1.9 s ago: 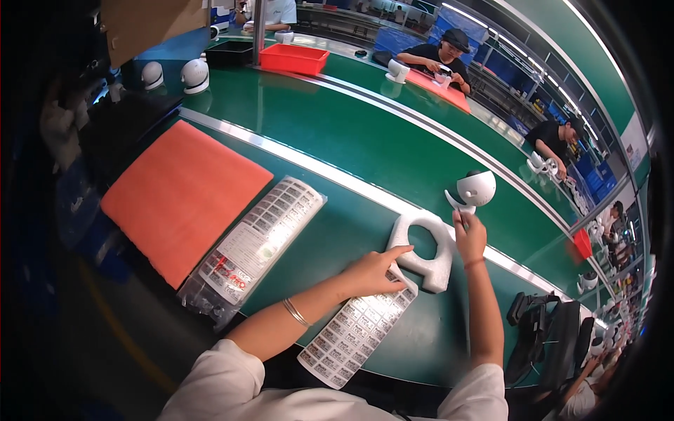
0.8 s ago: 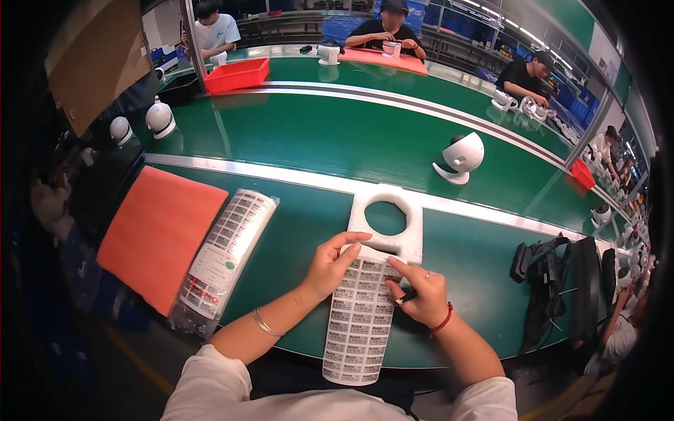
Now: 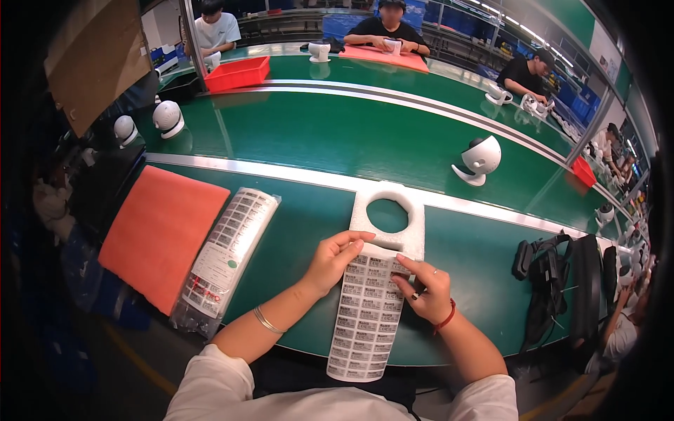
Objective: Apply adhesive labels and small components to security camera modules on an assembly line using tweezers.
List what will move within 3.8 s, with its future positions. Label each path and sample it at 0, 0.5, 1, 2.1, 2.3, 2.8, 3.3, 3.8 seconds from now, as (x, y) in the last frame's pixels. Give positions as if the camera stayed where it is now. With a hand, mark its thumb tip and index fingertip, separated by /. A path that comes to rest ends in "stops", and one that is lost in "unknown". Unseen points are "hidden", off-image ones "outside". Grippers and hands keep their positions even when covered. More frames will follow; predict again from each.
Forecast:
black tweezers: (418, 292) (426, 290) (418, 292) (449, 275) (445, 279) (442, 287) (434, 282) (433, 282)
left hand: (361, 241)/(374, 237) (367, 244)/(372, 242) (365, 244)/(371, 240) (371, 262)/(372, 239) (372, 263)/(370, 238) (369, 267)/(366, 246) (371, 262)/(369, 258) (373, 262)/(373, 258)
right hand: (395, 280)/(397, 257) (399, 280)/(403, 256) (393, 285)/(395, 257) (411, 274)/(416, 245) (410, 273)/(420, 241) (411, 273)/(414, 260) (408, 273)/(411, 269) (406, 272)/(409, 269)

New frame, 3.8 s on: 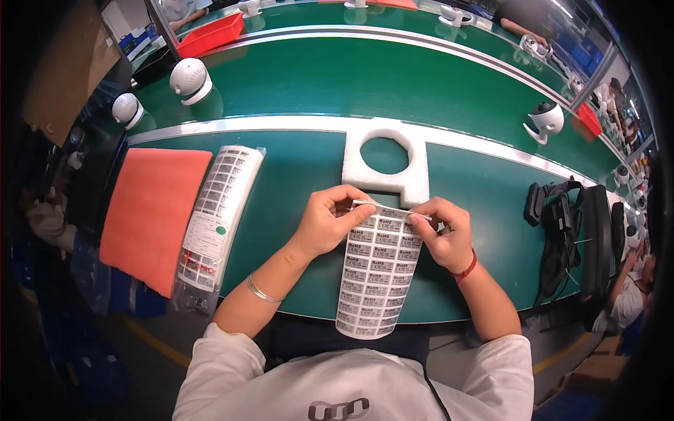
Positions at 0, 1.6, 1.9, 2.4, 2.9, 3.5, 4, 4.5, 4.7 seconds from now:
white security camera: (191, 80) (191, 80) (191, 80) (191, 80) (191, 80) (270, 59) (367, 88) (391, 136) (395, 136)
sheet of printed labels: (378, 272) (371, 264) (365, 270) (378, 273) (344, 292) (334, 292) (317, 280) (343, 256) (353, 248)
black tweezers: (441, 229) hidden hidden hidden (322, 97) (370, 85) (395, 81) (413, 127) (479, 160)
left hand: (372, 210)/(372, 205) (371, 207)/(369, 200) (367, 213)/(365, 204) (377, 218)/(376, 211) (321, 259)/(316, 249) (324, 273)/(323, 256) (300, 236)/(304, 223) (359, 197)/(360, 191) (355, 188)/(357, 182)
right hand: (410, 219)/(414, 216) (592, 299)/(599, 269) unknown

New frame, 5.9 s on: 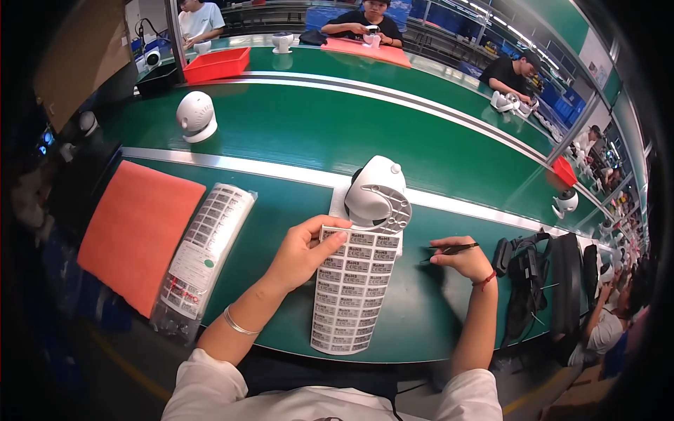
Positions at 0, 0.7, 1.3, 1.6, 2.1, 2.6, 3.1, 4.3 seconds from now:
sheet of printed labels: (353, 289) (353, 317) (354, 320) (352, 319) (327, 323) (321, 314) (321, 317) (315, 316)
black tweezers: (451, 249) (428, 288) (419, 292) (424, 289) (420, 285) (383, 284) (382, 279) (371, 274)
small adhesive label: hidden hidden (364, 268) (366, 266) (375, 243) (360, 235) (360, 235) (354, 232)
left hand: (342, 234)/(348, 225) (367, 271)/(364, 264) (368, 276)/(368, 260) (368, 276)/(372, 255) (359, 284)/(364, 236) (349, 271)/(346, 224) stops
right hand: (433, 261)/(431, 246) (397, 285)/(405, 272) (388, 290)/(396, 280) (392, 286)/(396, 276) (404, 271)/(397, 261) (378, 269)/(371, 254) (377, 264)/(371, 250) (368, 253)/(362, 243)

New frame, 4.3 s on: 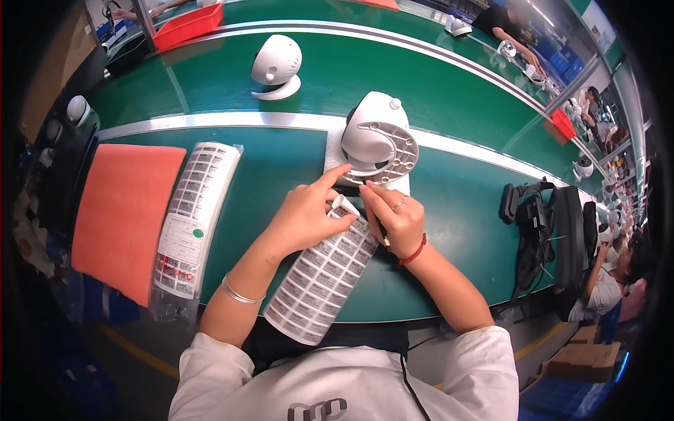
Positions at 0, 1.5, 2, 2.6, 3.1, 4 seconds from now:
white security camera: (276, 65) (276, 65) (364, 77) (384, 139) stops
sheet of printed labels: (321, 277) (319, 271) (320, 272) (323, 261) (348, 264) (345, 260)
black tweezers: (377, 223) (366, 110) (392, 79) (418, 130) (409, 220) (442, 237)
left hand: (352, 219)/(346, 169) (355, 221)/(345, 168) (356, 222)/(345, 169) (348, 204)/(349, 201) (359, 213)/(354, 203) (359, 208)/(356, 181)
right hand: (372, 200)/(366, 189) (363, 101)/(355, 92) (385, 92)/(396, 88) (400, 142)/(403, 130) (381, 223)/(388, 212) (405, 239)/(415, 216)

